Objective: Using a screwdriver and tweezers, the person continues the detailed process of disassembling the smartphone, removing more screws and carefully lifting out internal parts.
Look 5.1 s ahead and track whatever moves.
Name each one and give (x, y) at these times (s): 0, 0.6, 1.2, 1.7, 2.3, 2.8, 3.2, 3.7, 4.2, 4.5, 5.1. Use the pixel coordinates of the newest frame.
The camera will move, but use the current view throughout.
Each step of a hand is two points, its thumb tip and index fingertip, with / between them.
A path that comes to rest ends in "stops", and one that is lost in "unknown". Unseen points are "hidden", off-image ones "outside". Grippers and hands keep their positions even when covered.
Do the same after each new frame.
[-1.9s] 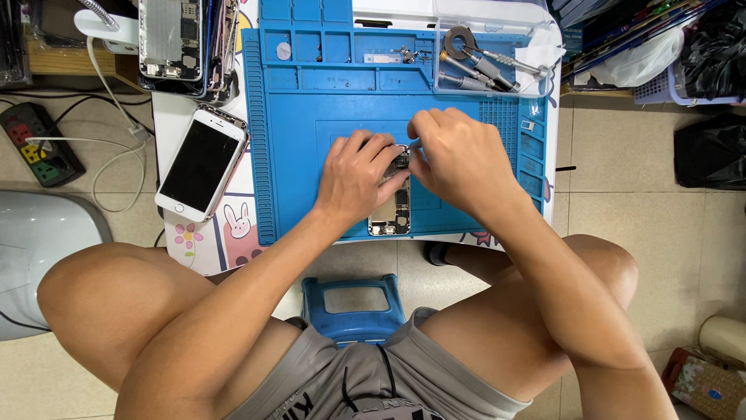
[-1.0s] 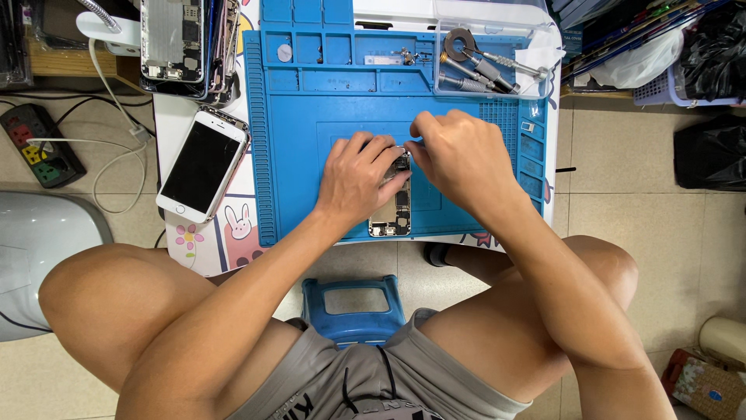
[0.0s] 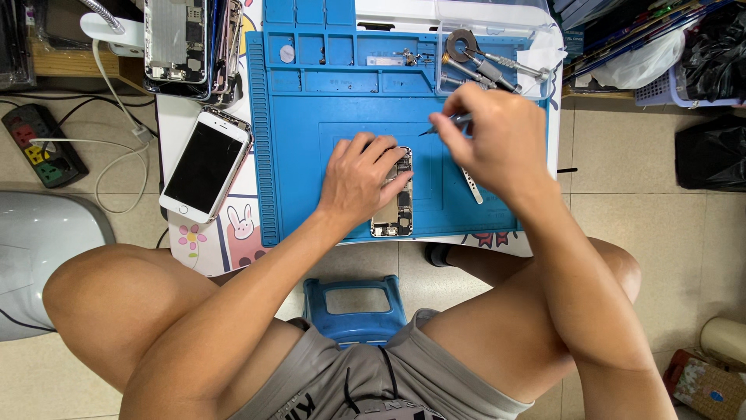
blue precision screwdriver: (452, 123) (506, 74) (496, 80) stops
curved metal tweezers: (470, 183) (470, 183) (470, 183) (470, 183) (470, 164) (482, 140) (457, 141) (444, 142) (435, 142) stops
left hand: (412, 172)/(403, 156) (410, 171)/(403, 151) (400, 152)/(398, 149) stops
right hand: (439, 119)/(450, 118) (496, 72)/(495, 67) (490, 79)/(491, 73) (485, 107)/(488, 105) (461, 160)/(461, 156) (461, 141)/(461, 138) (429, 147)/(427, 147) (422, 148)/(423, 148) (417, 146)/(420, 147) stops

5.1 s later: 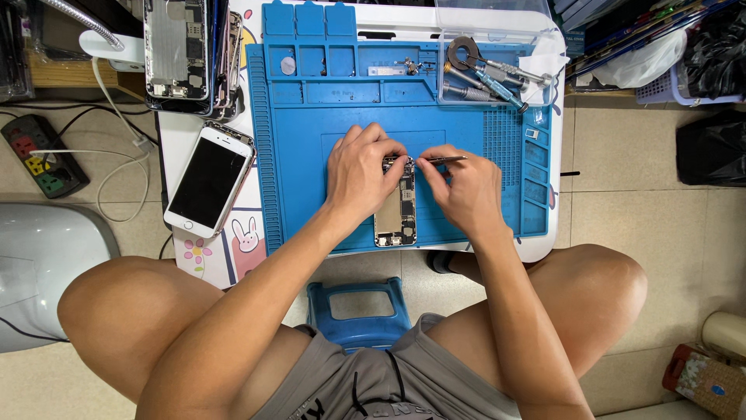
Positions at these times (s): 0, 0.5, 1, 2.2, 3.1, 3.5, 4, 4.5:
curved metal tweezers: (441, 160) (445, 156) (444, 158) (464, 148) (442, 179) (442, 179) (440, 180) (436, 186)
right hand: (420, 159)/(423, 160) (426, 154)/(424, 160) (425, 155)/(421, 161) (473, 169)/(453, 125) (430, 171)/(430, 176) (426, 174)/(430, 179) (426, 174)/(430, 180) (422, 178)/(431, 183)

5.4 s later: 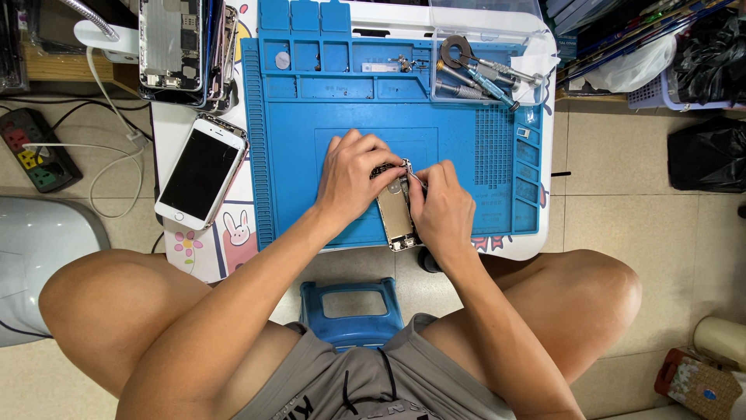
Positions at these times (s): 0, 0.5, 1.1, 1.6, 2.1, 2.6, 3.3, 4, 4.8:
curved metal tweezers: (423, 183) (430, 181) (430, 180) (430, 180) (423, 184) (420, 182) (453, 184) (486, 133) (455, 154)
opened smartphone chassis: (396, 207) (398, 206) (398, 206) (397, 207) (396, 207) (395, 206) (406, 205) (394, 190) (393, 189)
left hand: (402, 168)/(400, 165) (401, 169)/(398, 167) (400, 168)/(398, 167) (400, 169)/(397, 166) (400, 167)/(398, 167) (398, 168)/(396, 167) (431, 251)/(416, 180) (392, 239)/(410, 176) (392, 238)/(410, 177)
right hand: (411, 178)/(420, 182) (414, 172)/(419, 178) (413, 173)/(417, 178) (412, 173)/(417, 178) (411, 176)/(415, 180) (407, 176)/(418, 180) (456, 152)/(447, 146) (471, 148)/(479, 154) (433, 155)/(432, 148)

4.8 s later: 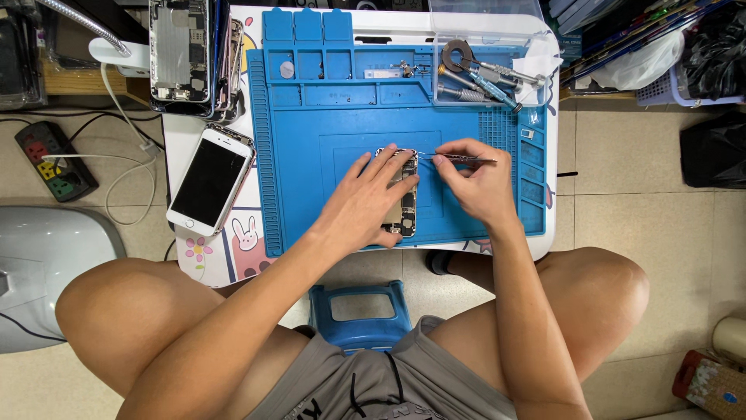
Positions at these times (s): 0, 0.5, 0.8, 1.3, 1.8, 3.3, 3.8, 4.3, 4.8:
curved metal tweezers: (459, 157) (452, 157) (448, 155) (447, 156) (452, 152) (452, 149) (445, 152) (446, 147) (450, 147)
right hand: (438, 160)/(437, 153) (430, 156)/(430, 152) (427, 154)/(428, 151) (426, 154)/(426, 154) (432, 155)/(431, 149) (433, 151)/(428, 147) (427, 154)/(425, 151) (427, 148)/(424, 149) (433, 149)/(429, 147)

